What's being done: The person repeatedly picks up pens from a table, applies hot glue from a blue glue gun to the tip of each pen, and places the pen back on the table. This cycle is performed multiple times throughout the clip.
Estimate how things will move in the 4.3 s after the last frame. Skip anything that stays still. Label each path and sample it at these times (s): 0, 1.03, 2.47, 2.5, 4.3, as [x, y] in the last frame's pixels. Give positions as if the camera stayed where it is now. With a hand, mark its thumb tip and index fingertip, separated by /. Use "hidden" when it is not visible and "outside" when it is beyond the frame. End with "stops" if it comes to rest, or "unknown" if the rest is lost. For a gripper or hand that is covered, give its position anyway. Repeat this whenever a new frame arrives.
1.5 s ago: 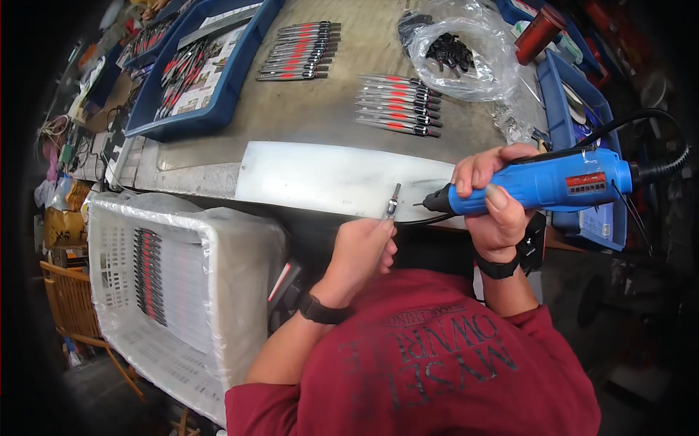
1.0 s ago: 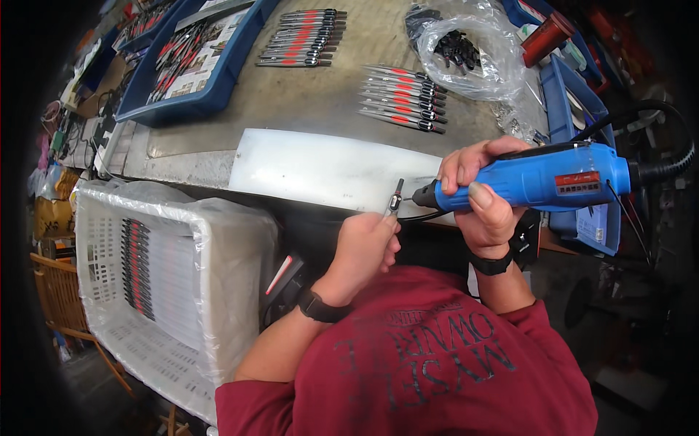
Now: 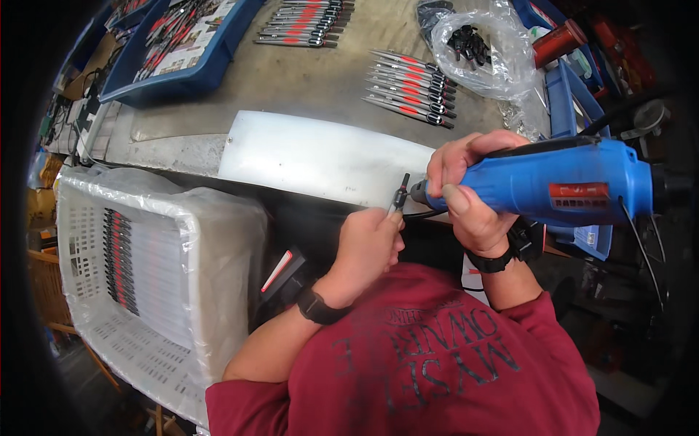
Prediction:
blue electric tool: [541, 183] [536, 160] [515, 151] [527, 157] [576, 201]
silver and red pen: [399, 199] [399, 201] [398, 201] [398, 200] [411, 61]
left hand: [398, 214]/[401, 233] [400, 212]/[404, 231] [401, 211]/[401, 237] [401, 210]/[401, 237] [399, 68]/[403, 66]
right hand: [428, 193]/[461, 141] [450, 178]/[462, 120] [417, 175]/[443, 109] [432, 176]/[461, 109] [541, 207]/[556, 166]

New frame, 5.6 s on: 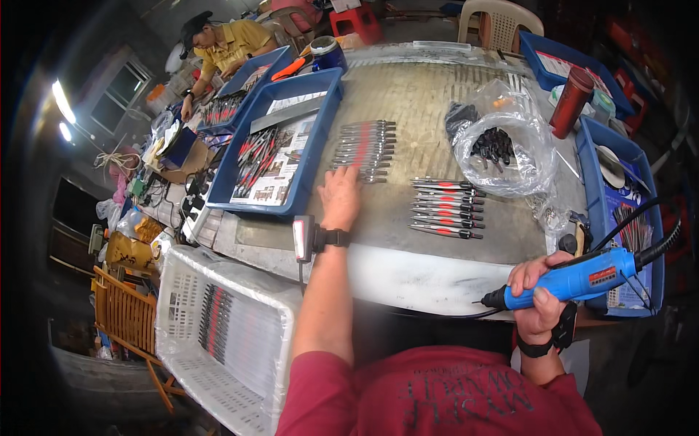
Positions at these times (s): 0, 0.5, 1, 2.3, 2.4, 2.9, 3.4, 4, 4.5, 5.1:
blue electric tool: [566, 280] [565, 280] [568, 279] [524, 288] [521, 288] [518, 288] [514, 285] [508, 279] [503, 273] [504, 273]
silver and red pen: [357, 179] [362, 189] [437, 264] [439, 299] stops
left hand: [359, 184]/[356, 175] [362, 193]/[358, 184] [435, 275]/[433, 266] [438, 310]/[442, 323] stops
right hand: [540, 295]/[553, 255] [536, 294]/[552, 254] [533, 289]/[553, 243] [475, 302]/[502, 249] [473, 302]/[500, 249] [468, 304]/[494, 249] [463, 300]/[490, 247] [438, 297]/[462, 261] [445, 294]/[454, 250] [446, 294]/[456, 250]

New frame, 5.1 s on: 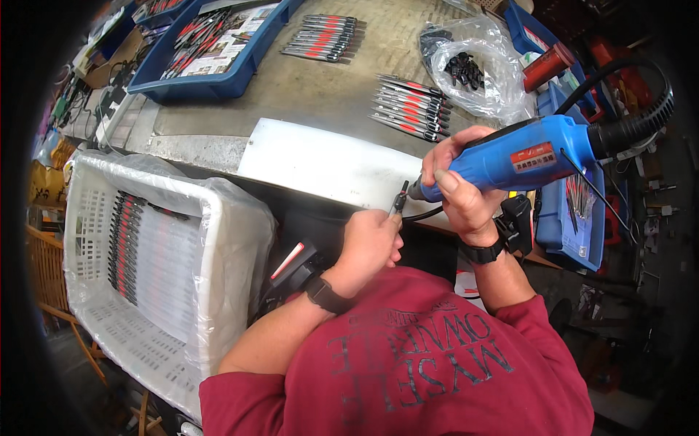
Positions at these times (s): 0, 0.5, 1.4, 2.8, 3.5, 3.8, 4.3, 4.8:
blue electric tool: [508, 161] [510, 161] [470, 123] [561, 209] [558, 204] stops
silver and red pen: [398, 204] [398, 204] [396, 207] [415, 87] stops
silver and red pen: [313, 57] [313, 57] [313, 57] [313, 57] [313, 57] [313, 57] [320, 63] [330, 63]
left hand: [399, 215]/[401, 232] [399, 215]/[400, 232] [398, 219]/[400, 240] [410, 101]/[418, 96] [403, 92]/[412, 82] [324, 63]/[327, 57] [312, 65]/[315, 60] [326, 73]/[324, 64]
right hand: [437, 179]/[451, 131] [442, 176]/[456, 130] [393, 164]/[409, 118] [526, 210]/[539, 176] [520, 205]/[542, 175] [524, 207]/[539, 174] [526, 204]/[537, 173] [528, 209]/[538, 175]

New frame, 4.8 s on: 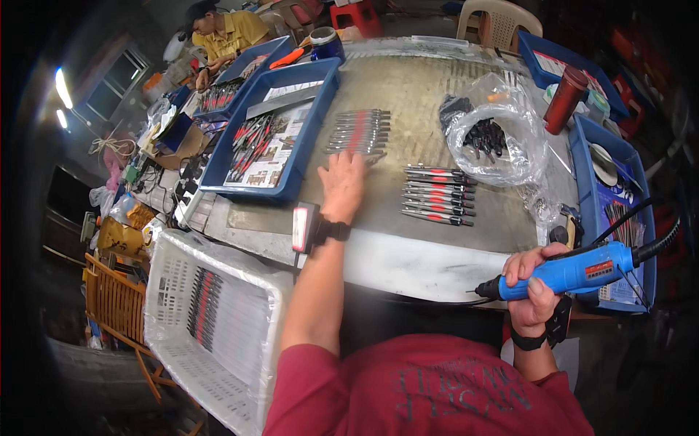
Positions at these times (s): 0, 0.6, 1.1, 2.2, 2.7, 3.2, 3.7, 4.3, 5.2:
blue electric tool: [565, 272] [558, 274] [536, 273] [502, 269] [500, 269] [502, 270] [480, 249] [495, 257] [493, 252]
silver and red pen: [363, 162] [427, 288] [425, 287] hidden hidden [428, 288] stops
left hand: [363, 170]/[359, 163] [423, 298]/[425, 304] [424, 298]/[427, 310] unknown
right hand: [533, 286]/[549, 246] [524, 281]/[549, 234] [495, 286]/[519, 238] [451, 283]/[478, 229] [449, 284]/[477, 231] [447, 284]/[465, 239] [414, 276]/[437, 231] [432, 277]/[443, 234] [428, 274]/[441, 231]

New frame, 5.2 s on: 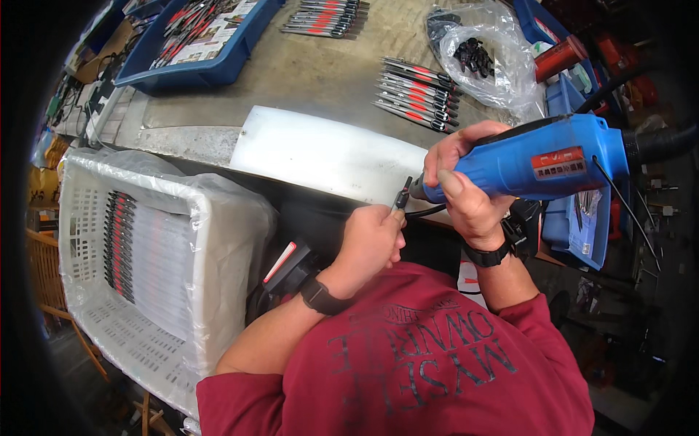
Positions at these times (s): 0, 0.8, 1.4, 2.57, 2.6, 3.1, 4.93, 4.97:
blue electric tool: [524, 161] [539, 177] [568, 202] [563, 202] [562, 201] [558, 196] stops
silver and red pen: [401, 201] [395, 197] [414, 86] [420, 70] stops
silver and red pen: [316, 33] [316, 33] [316, 33] [316, 33] [316, 33] [319, 37] [392, 200] [394, 200]
left hand: [400, 213]/[404, 230] [394, 209]/[396, 224] [407, 97]/[405, 85] [371, 59]/[378, 49] [358, 51]/[364, 42] [309, 44]/[314, 38] [383, 218]/[385, 229] [385, 217]/[386, 228]
right hand: [435, 176]/[456, 124] [461, 176]/[498, 124] [532, 202]/[551, 166] [532, 205]/[546, 170] [532, 205]/[546, 170] [532, 202]/[541, 168] [517, 196]/[538, 156] [515, 195]/[536, 155]

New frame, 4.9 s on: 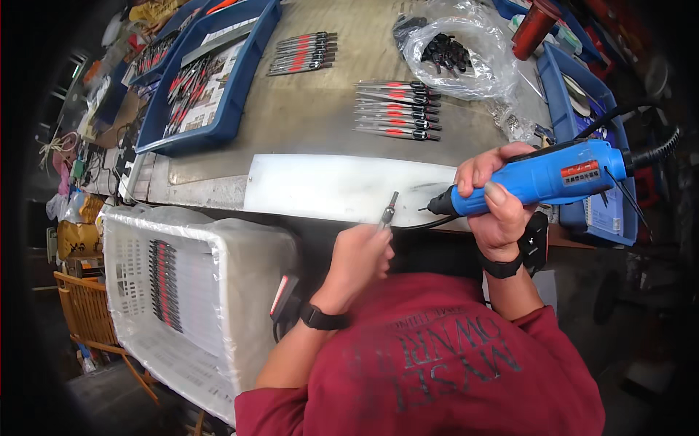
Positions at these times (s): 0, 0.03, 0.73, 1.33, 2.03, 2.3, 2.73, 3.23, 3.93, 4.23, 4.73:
blue electric tool: [535, 180] [534, 179] [504, 172] [492, 167] [456, 145] [479, 163] [472, 153] [453, 139] [511, 172] [552, 188] [555, 192]
silver and red pen: [387, 216] [388, 216] [388, 214] [387, 214] [387, 214] [387, 214] [388, 214] [387, 215] [380, 210] [367, 148] [393, 89]
left hand: [385, 233]/[389, 244] [387, 232]/[390, 243] [394, 228]/[398, 240] [395, 229]/[399, 242] [397, 227]/[402, 242] [397, 225]/[401, 241] [397, 226]/[402, 240] [396, 228]/[402, 244] [389, 220]/[394, 232] [369, 159]/[365, 162] [395, 113]/[400, 102]
right hand: [490, 190]/[509, 141] [487, 190]/[507, 141] [436, 193]/[457, 133] [428, 192]/[443, 135] [377, 192]/[397, 136] [398, 196]/[400, 138] [397, 190]/[405, 132] [372, 188]/[386, 135] [436, 189]/[461, 133] [491, 198]/[517, 146] [502, 206]/[523, 155]

